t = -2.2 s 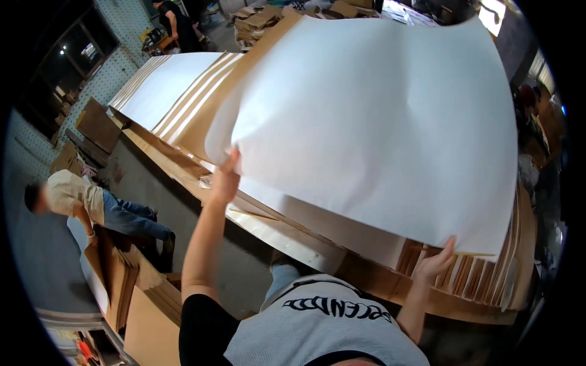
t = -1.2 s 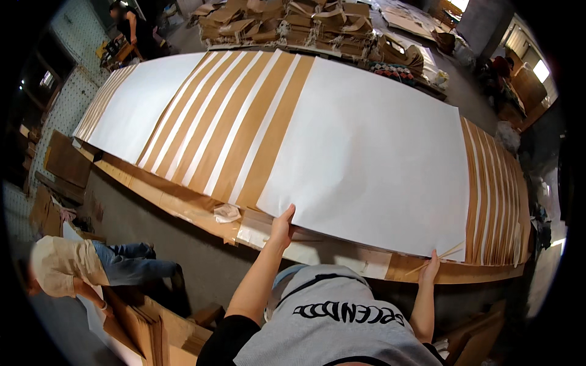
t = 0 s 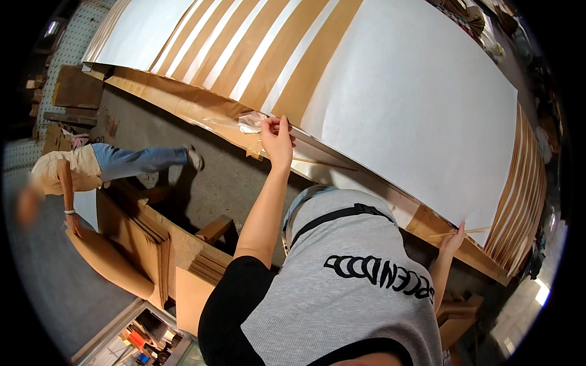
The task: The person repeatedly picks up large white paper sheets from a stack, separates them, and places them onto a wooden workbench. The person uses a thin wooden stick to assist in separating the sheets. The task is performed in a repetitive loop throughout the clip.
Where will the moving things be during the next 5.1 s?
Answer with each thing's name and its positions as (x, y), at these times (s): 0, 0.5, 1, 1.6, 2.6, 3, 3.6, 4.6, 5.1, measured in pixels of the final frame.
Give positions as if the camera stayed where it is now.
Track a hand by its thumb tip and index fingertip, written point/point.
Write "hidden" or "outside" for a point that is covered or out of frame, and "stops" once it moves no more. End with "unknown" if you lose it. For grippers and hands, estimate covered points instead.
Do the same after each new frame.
thin wooden stick: (459, 232) (459, 233) (458, 233) (463, 229) (460, 237) hidden hidden (413, 251) (417, 297)
white sheet with brown backing sheets: (407, 112) (406, 113) (405, 112) (427, 124) (450, 129) (421, 89) (428, 92) (460, 118) (392, 37)
left hand: (284, 118)/(282, 122) (283, 118)/(285, 124) (283, 118)/(279, 124) (350, 160)/(349, 155) (349, 160)/(348, 156) (340, 156)/(339, 151) (350, 159)/(347, 157) (419, 197)/(422, 195) (424, 296)/(425, 296)
right hand: (465, 222)/(463, 217) (465, 222)/(461, 220) (464, 223)/(460, 221) (459, 222)/(456, 219) (459, 229)/(453, 228) (460, 219)/(458, 214) (461, 233)/(472, 234) (403, 257)/(397, 250) (413, 301)/(406, 296)

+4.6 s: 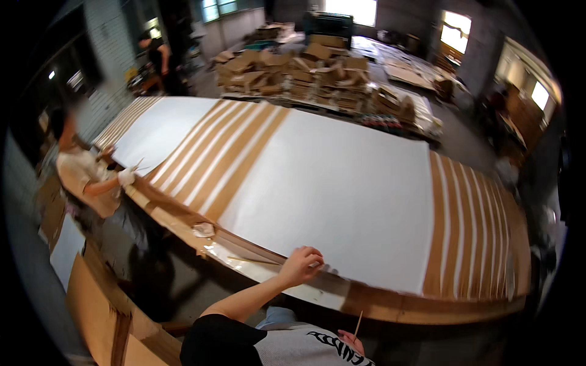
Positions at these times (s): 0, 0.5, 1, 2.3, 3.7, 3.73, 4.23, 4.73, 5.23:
thin wooden stick: (357, 328) outside outside hidden hidden hidden hidden hidden hidden
white sheet with brown backing sheets: (334, 192) (325, 159) (325, 159) hidden hidden hidden hidden hidden hidden
left hand: (320, 267)/(320, 264) (389, 364)/(390, 364) (449, 343)/(449, 344) (505, 334)/(504, 334) (510, 332)/(509, 331) stops
right hand: (346, 335)/(340, 331) outside outside unknown

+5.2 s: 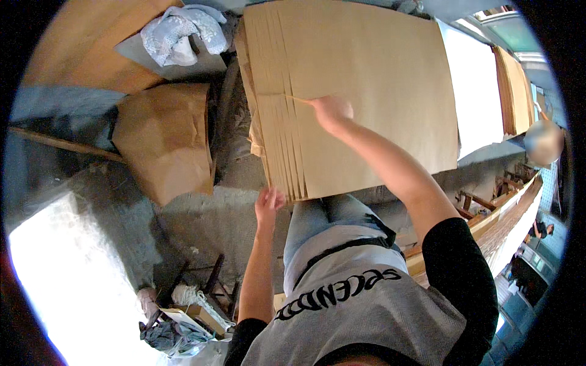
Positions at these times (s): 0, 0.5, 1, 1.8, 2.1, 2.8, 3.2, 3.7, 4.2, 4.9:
thin wooden stick: (301, 100) (320, 111) (432, 147) (440, 160) (436, 169) (447, 130) (446, 130) (422, 125) (370, 116) (360, 180)
bunch of brown paper sheets: (357, 99) (351, 101) (359, 112) (391, 128) (396, 118) (371, 105) (376, 102) (375, 97) (331, 107) (282, 141)
large white paper sheet: (474, 90) (474, 90) (474, 90) (474, 90) (474, 90) (474, 90) (482, 101) (483, 96) (456, 123) (410, 130)
left hand: (274, 191)/(276, 190) (281, 142)/(280, 140) (304, 200)/(315, 187) (336, 191)/(337, 193) (330, 191)/(332, 193) (327, 196)/(325, 197) (334, 194)/(334, 195) (338, 193)/(339, 194) (352, 186)/(354, 188) (353, 191)/(355, 192)
right hand: (321, 105)/(317, 103) (341, 121)/(334, 114) (433, 166)/(429, 165) (450, 167)/(448, 167) (448, 178)/(448, 178) (452, 144)/(451, 146) (453, 145)/(452, 147) (483, 129)/(480, 128) (391, 138)/(392, 134) (373, 188)/(375, 191)

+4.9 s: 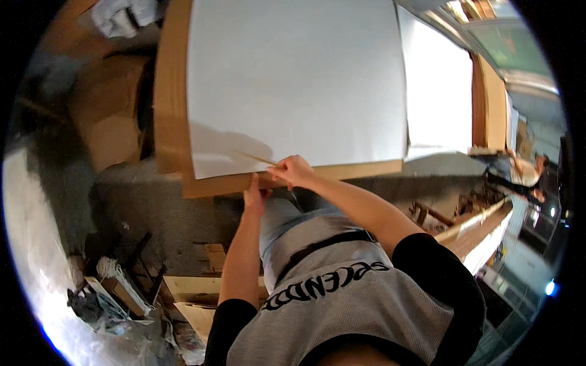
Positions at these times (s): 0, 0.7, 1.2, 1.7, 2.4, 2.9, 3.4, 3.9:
thin wooden stick: (258, 159) (389, 165) (387, 162) hidden hidden (374, 173) (373, 177) (376, 168)
bunch of brown paper sheets: (174, 105) (175, 95) (176, 125) (185, 134) (182, 140) (178, 97) (181, 84) (224, 32)
large white paper sheet: (298, 87) (318, 101) (301, 107) (302, 118) (304, 126) (319, 116) (330, 108) (373, 106)
left hand: (256, 174)/(261, 176) (211, 166)/(217, 172) (221, 171)/(223, 176) (218, 182)/(221, 185) (215, 184)/(219, 184) (223, 176)/(229, 177) (217, 178)/(223, 180) (200, 150)/(204, 155)
right hand: (272, 171)/(279, 177) (379, 153)/(375, 155) (390, 150)/(388, 153) (396, 157)/(393, 163) (399, 166)/(395, 168) (366, 175)/(361, 180) (363, 172)/(362, 180) (367, 178)/(363, 184)

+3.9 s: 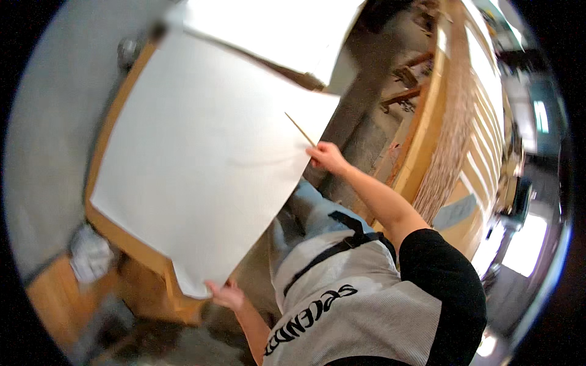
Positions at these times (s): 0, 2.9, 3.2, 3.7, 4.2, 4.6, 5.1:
thin wooden stick: (304, 134) hidden (476, 79) (464, 79) stops
bunch of brown paper sheets: (128, 242) (515, 28) (494, 42) (488, 46) (487, 46) (486, 43) (483, 40)
large white paper sheet: (211, 156) (526, 101) (489, 95) (476, 89) (475, 88) (473, 83) (473, 82)
right hand: (308, 150)/(312, 157) (541, 115)/(540, 124) (479, 80)/(475, 83) (466, 78)/(463, 83) stops

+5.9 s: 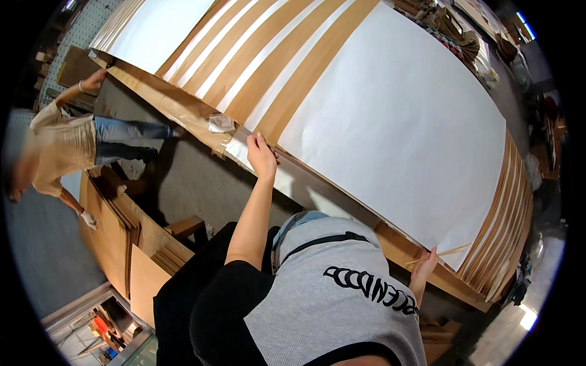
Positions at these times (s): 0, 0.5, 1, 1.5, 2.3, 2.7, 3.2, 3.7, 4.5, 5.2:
thin wooden stick: (438, 254) (437, 254) (436, 253) (438, 263) (443, 276) (411, 290) (413, 317) (436, 330) (445, 346) (427, 361)
bunch of brown paper sheets: (311, 70) (325, 79) (376, 91) (422, 101) (396, 92) (384, 88) hidden hidden hidden hidden
large white paper sheet: (403, 133) (403, 141) (403, 152) (416, 149) (434, 157) (431, 141) (431, 141) hidden hidden hidden
left hand: (260, 134)/(265, 142) (272, 134)/(267, 138) (337, 191)/(339, 187) (334, 187)/(333, 184) (325, 180)/(324, 178) (346, 190)/(343, 185) (423, 266)/(419, 265) (450, 294)/(448, 293) (467, 299)/(466, 298) (463, 326)/(462, 325)
right hand: (437, 248)/(434, 243) (432, 248)/(430, 245) (429, 248)/(426, 243) (437, 257)/(429, 255) (435, 287)/(428, 285) (405, 300)/(399, 300) (407, 325)/(402, 322) (429, 336)/(426, 335) (441, 349)/(440, 348) (426, 361)/(426, 361)

